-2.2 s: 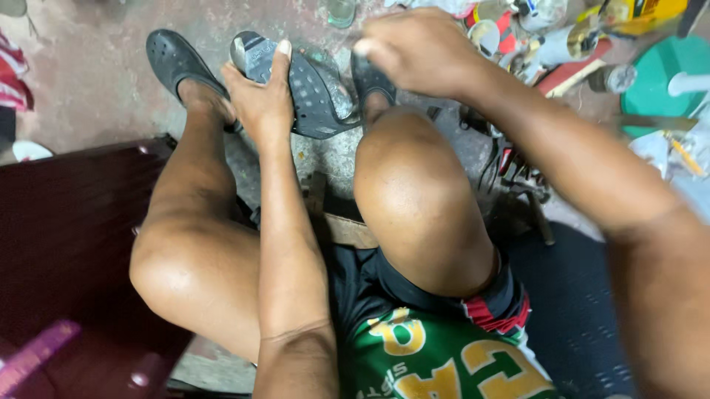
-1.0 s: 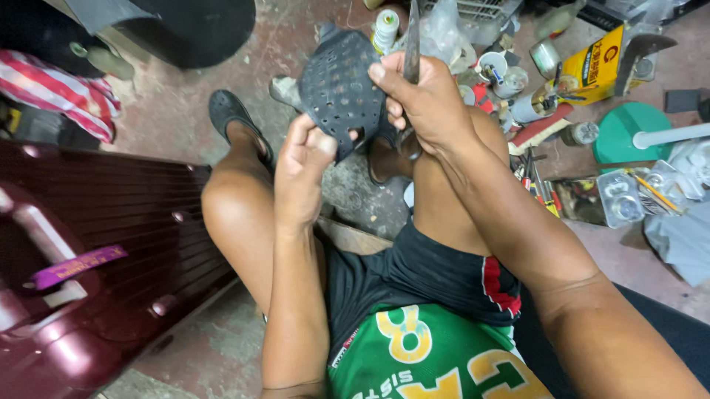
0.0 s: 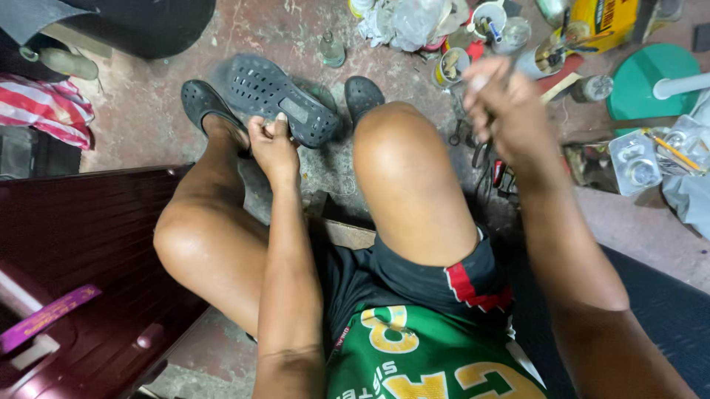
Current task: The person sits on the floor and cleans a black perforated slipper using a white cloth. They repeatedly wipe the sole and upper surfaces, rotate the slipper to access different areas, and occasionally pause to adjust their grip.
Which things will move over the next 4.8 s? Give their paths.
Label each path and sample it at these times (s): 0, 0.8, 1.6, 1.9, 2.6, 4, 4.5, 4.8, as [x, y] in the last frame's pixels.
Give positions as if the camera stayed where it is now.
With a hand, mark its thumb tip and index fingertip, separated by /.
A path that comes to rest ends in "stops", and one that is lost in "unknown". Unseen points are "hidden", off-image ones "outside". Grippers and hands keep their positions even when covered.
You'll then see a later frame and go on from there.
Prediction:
black perforated slipper sole: [277, 100] [276, 121] stops
metal scissors: [494, 105] [434, 155] hidden hidden hidden hidden hidden hidden
white cloth: [406, 173] [406, 173] hidden hidden [456, 71] [359, 79] [386, 96] [397, 106]
small glass bottle with green label: [332, 50] [332, 50] [332, 50] [332, 50] [332, 50] [328, 57] [339, 77] [354, 94]
left hand: [278, 112]/[268, 117] [225, 137]/[254, 137] [375, 177]/[373, 173] [378, 163]/[378, 151] [414, 79]/[418, 68] [374, 127]/[373, 123] [365, 106]/[329, 87] [379, 108]/[363, 98]
right hand: [474, 84]/[469, 80] [433, 163]/[439, 157] [297, 204]/[294, 187] [262, 216]/[254, 199] [424, 64]/[425, 55] [346, 73]/[334, 55] [368, 80]/[354, 69] [373, 89]/[367, 78]

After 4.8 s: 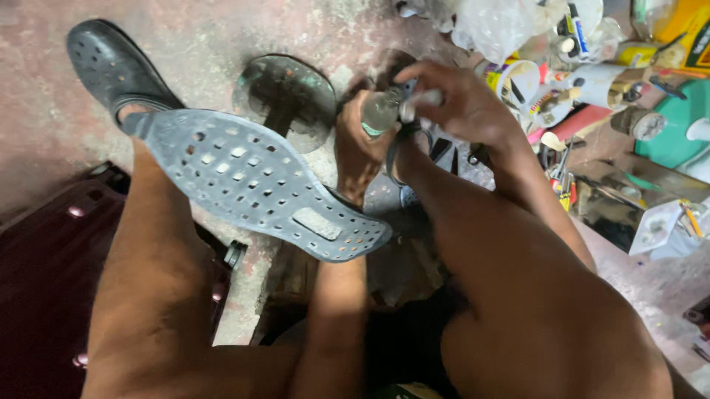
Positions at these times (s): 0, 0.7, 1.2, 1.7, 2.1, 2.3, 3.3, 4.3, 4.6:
black perforated slipper sole: [257, 185] [257, 185] [257, 185] [257, 185] [257, 185] [257, 185] [257, 185] [303, 222] [308, 219]
white cloth: [419, 102] [395, 75] [383, 76] [404, 66] [414, 83] [417, 85] outside [246, 81] [283, 101]
small glass bottle with green label: [379, 113] [387, 115] [379, 110] [359, 90] [362, 81] stops
left hand: [404, 120]/[380, 96] [405, 134]/[381, 117] [391, 135]/[375, 123] [377, 106]/[344, 74] [376, 93]/[341, 58] [375, 98]/[338, 60] [232, 176]/[237, 165] [258, 195]/[232, 177] [257, 195]/[233, 173]
right hand: [410, 106]/[403, 83] [403, 75]/[407, 70] [386, 67]/[384, 68] [398, 66]/[400, 63] [412, 84]/[407, 84] [415, 88]/[411, 85] outside [219, 174]/[211, 168] [254, 196]/[237, 189]

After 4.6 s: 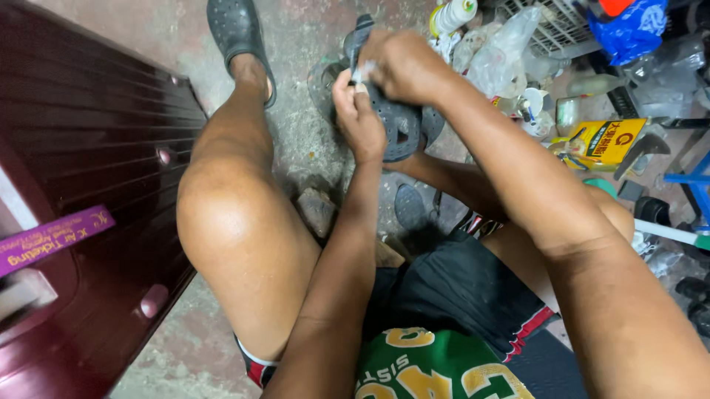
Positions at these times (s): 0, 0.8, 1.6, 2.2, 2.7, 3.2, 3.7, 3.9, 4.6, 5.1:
black perforated slipper sole: [388, 111] [384, 82] [378, 74] [378, 84] [374, 74] [372, 77] [384, 76] [381, 77] [383, 82] [381, 68]
white cloth: [363, 73] [400, 115] [384, 110] [397, 117] [412, 130] [397, 103] [408, 95] [382, 80] [391, 133] [418, 118]
left hand: [356, 91]/[346, 72] [354, 75]/[363, 86] [334, 28]/[331, 32] [360, 66]/[349, 63] [350, 65]/[340, 61] [350, 62]/[342, 59] [368, 47]/[354, 49] [368, 49]/[353, 49] [364, 49]/[350, 52] [360, 47]/[349, 48]
right hand: [369, 76]/[364, 65] [412, 118]/[402, 114] [390, 117]/[381, 107] [399, 126]/[395, 116] [411, 125]/[404, 117] [395, 111]/[396, 104] [404, 100]/[406, 90] [379, 91]/[381, 83] [397, 141]/[396, 136] [416, 124]/[417, 118]

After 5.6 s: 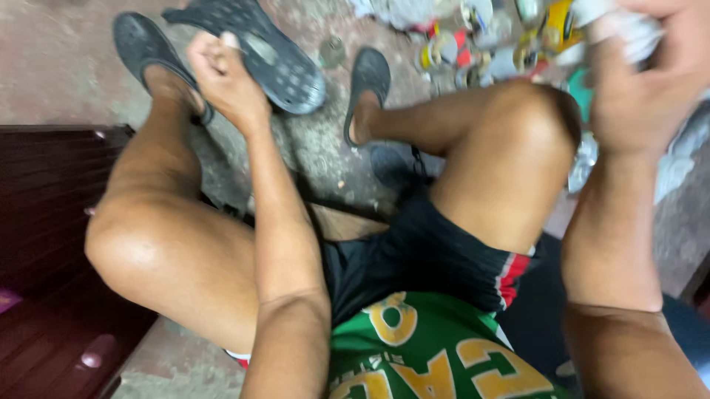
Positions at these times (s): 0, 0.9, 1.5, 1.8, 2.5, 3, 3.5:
black perforated slipper sole: [255, 47] [221, 41] [238, 43] [252, 40] [259, 55] [268, 59] [271, 59]
metal scissors: hidden hidden hidden hidden [392, 19] [303, 42] [303, 51]
white cloth: [616, 28] [399, 182] stops
left hand: [229, 40]/[220, 40] [188, 36]/[182, 37] [221, 42]/[217, 47] [230, 36]/[227, 44] [250, 20]/[231, 39] [251, 20]/[236, 30] [259, 17]/[239, 23]
right hand: [583, 44]/[602, 32] [399, 156]/[410, 147] [409, 146]/[417, 146] [451, 111]/[440, 116] [407, 22]/[396, 29] [298, 54]/[312, 43] [294, 52]/[305, 43]

